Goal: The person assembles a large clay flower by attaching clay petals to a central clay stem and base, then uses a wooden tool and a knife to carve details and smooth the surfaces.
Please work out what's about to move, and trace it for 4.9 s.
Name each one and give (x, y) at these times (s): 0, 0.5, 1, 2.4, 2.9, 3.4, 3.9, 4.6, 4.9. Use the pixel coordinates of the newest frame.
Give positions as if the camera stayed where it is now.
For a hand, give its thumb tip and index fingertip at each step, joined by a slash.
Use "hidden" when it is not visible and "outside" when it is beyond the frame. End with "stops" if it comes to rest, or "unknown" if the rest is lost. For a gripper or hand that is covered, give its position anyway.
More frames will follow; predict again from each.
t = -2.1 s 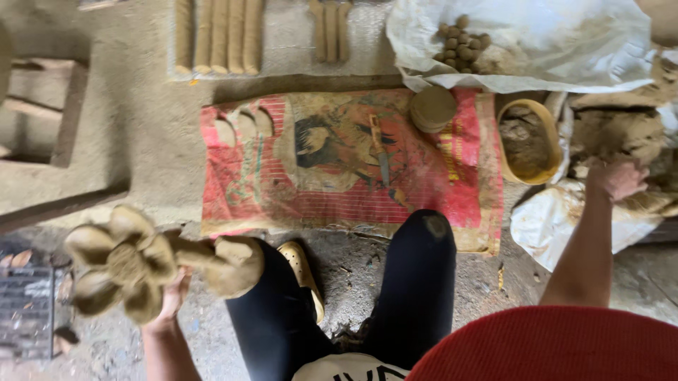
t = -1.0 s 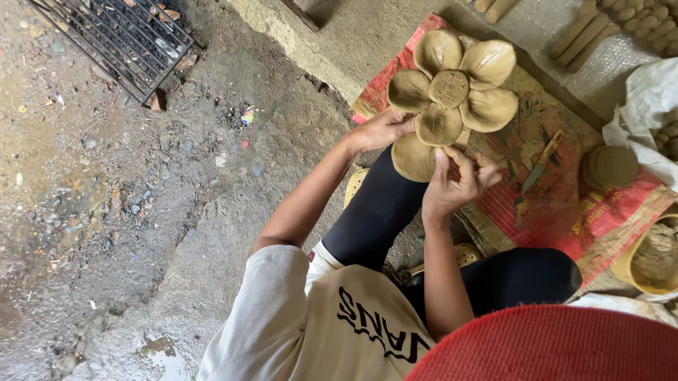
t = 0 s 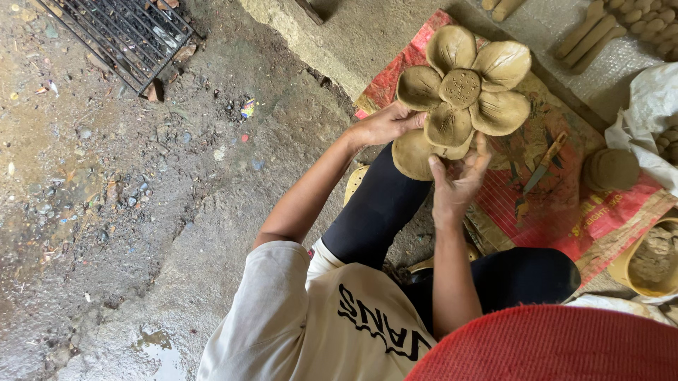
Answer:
clay flower with stem and base: (454, 102) (459, 100) (456, 96) (453, 97) (451, 96) (457, 100) (454, 99) (449, 85) (454, 88)
left hand: (429, 121)/(445, 105) (434, 122)/(450, 98) (431, 121)/(448, 95) (429, 121)/(445, 90) (429, 123)/(444, 95) (430, 123)/(444, 97) (429, 124)/(439, 94) (432, 107)/(449, 85) (435, 110)/(450, 86)
right hand: (435, 154)/(484, 129) (439, 144)/(482, 107) (438, 155)/(479, 117) (430, 175)/(442, 147) (437, 175)/(442, 155) (439, 180)/(436, 168) (431, 184)/(436, 161) (447, 197)/(455, 164) (441, 195)/(447, 164)

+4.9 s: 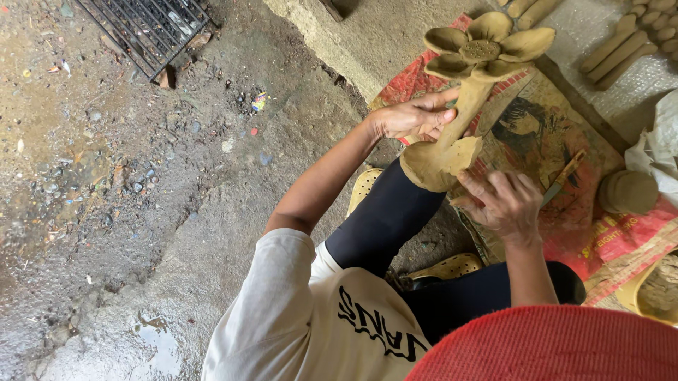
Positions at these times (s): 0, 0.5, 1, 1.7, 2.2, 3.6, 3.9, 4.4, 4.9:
clay flower with stem and base: (472, 92) (475, 94) (480, 94) (487, 100) (491, 103) (482, 110) (481, 113) (473, 104) (474, 104)
left hand: (451, 114)/(467, 90) (454, 116)/(468, 89) (461, 124)/(460, 125) (464, 137)/(482, 113) (466, 139)/(483, 113) (452, 146)/(467, 115) (451, 147)/(465, 118) (466, 141)/(472, 99) (465, 110)/(486, 118)
right hand: (452, 199)/(461, 168) (445, 208)/(445, 174) (452, 216)/(453, 179) (457, 204)/(453, 182) (435, 199)/(445, 173) (478, 186)/(476, 151) (485, 182)/(483, 158) (503, 149)/(502, 157) (444, 170)/(453, 139)

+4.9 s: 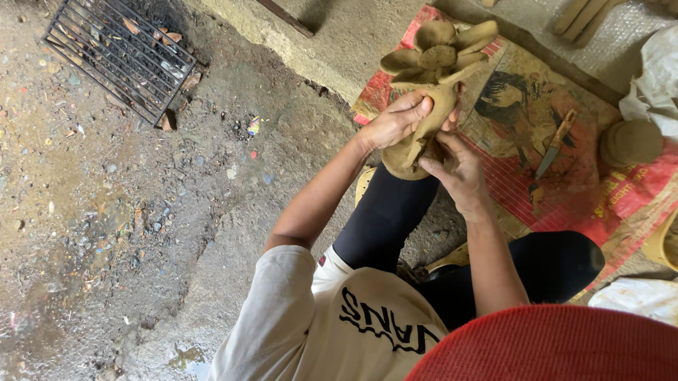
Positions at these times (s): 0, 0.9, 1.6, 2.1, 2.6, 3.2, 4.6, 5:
clay flower with stem and base: (440, 93) (448, 95) (451, 97) (452, 97) (453, 96) (454, 98) (398, 109) (385, 106)
left hand: (431, 102)/(455, 104) (434, 103)/(469, 98) (438, 107)/(468, 104) (437, 106)/(463, 102) (438, 107)/(466, 105) (439, 111)/(464, 109) (388, 129)/(419, 114) (377, 117)/(406, 101)
right hand: (423, 164)/(428, 131) (426, 153)/(432, 128) (427, 154)/(433, 130) (424, 158)/(434, 129) (409, 166)/(434, 137) (427, 156)/(437, 137) outside outside

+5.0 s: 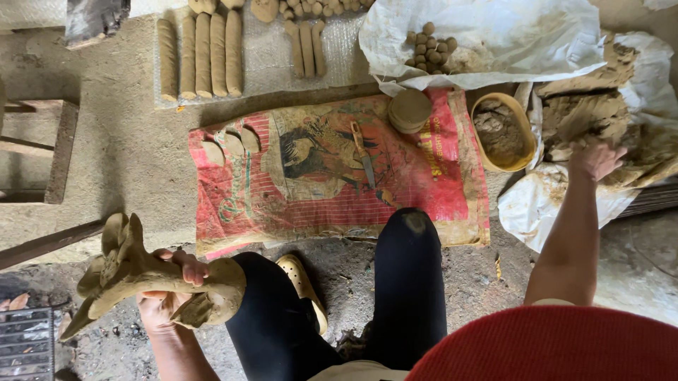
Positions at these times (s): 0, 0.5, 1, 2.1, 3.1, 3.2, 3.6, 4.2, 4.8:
clay flower with stem and base: (148, 277) (158, 276) (205, 212) (216, 207) (212, 213) (213, 211) (214, 210) (216, 207) (222, 207)
left hand: (147, 292)/(169, 254) (158, 289)/(183, 251) (201, 237)/(222, 221) (212, 228)/(239, 216) (208, 230)/(226, 208) (209, 228)/(228, 207) (208, 228)/(227, 206) (213, 225)/(232, 208) (216, 222)/(236, 206)
right hand: (572, 138)/(584, 137) (547, 145)/(560, 148) (340, 223)/(338, 215) (227, 276)/(239, 244) (231, 268)/(232, 237) (229, 268)/(232, 237) (235, 270)/(234, 237) (231, 279)/(223, 235) (235, 283)/(223, 243)

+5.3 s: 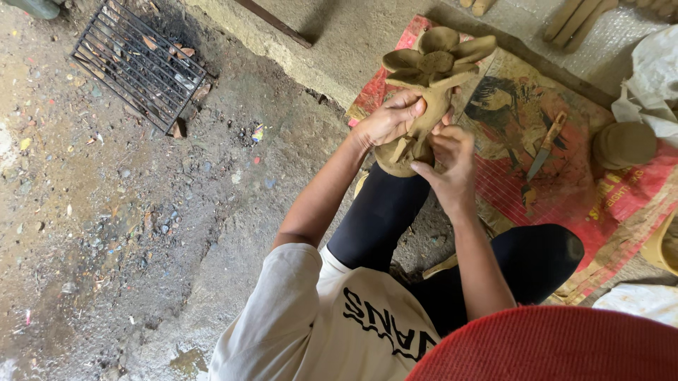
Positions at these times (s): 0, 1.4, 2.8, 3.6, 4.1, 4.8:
clay flower with stem and base: (434, 93) (437, 82) (435, 83) (463, 93) stops
left hand: (423, 104)/(446, 98) (427, 87)/(448, 76) (424, 90)/(446, 86) (448, 108)/(470, 99) stops
right hand: (414, 169)/(441, 138) (412, 176)/(401, 160) (414, 184)/(413, 164) (421, 149)/(374, 149) (420, 152)/(376, 151) (420, 153)/(376, 155)

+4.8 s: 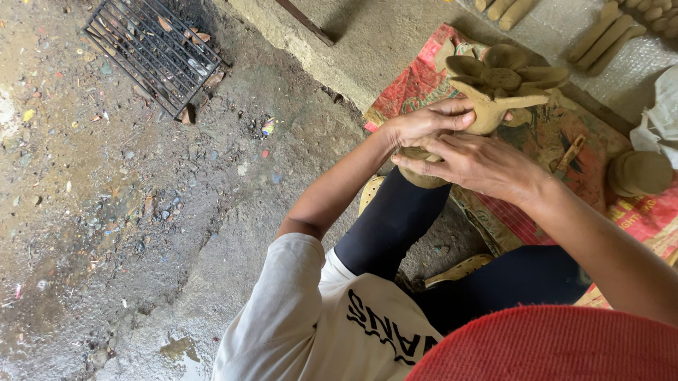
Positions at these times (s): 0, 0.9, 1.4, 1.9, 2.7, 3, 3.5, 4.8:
clay flower with stem and base: (487, 103) (465, 111) (428, 83) (433, 98) (452, 88) stops
left hand: (472, 117)/(495, 109) (456, 118)/(480, 122) (440, 99)/(434, 82) (427, 118)/(429, 107) (443, 111)/(436, 88) (442, 107)/(437, 82) (446, 105)/(444, 84) (444, 111)/(440, 83)
right hand: (442, 160)/(400, 159) (443, 211)/(446, 184) outside (675, 202)/outside (449, 135)/(465, 95) (446, 131)/(473, 101) (443, 140)/(482, 99) (452, 130)/(483, 87)

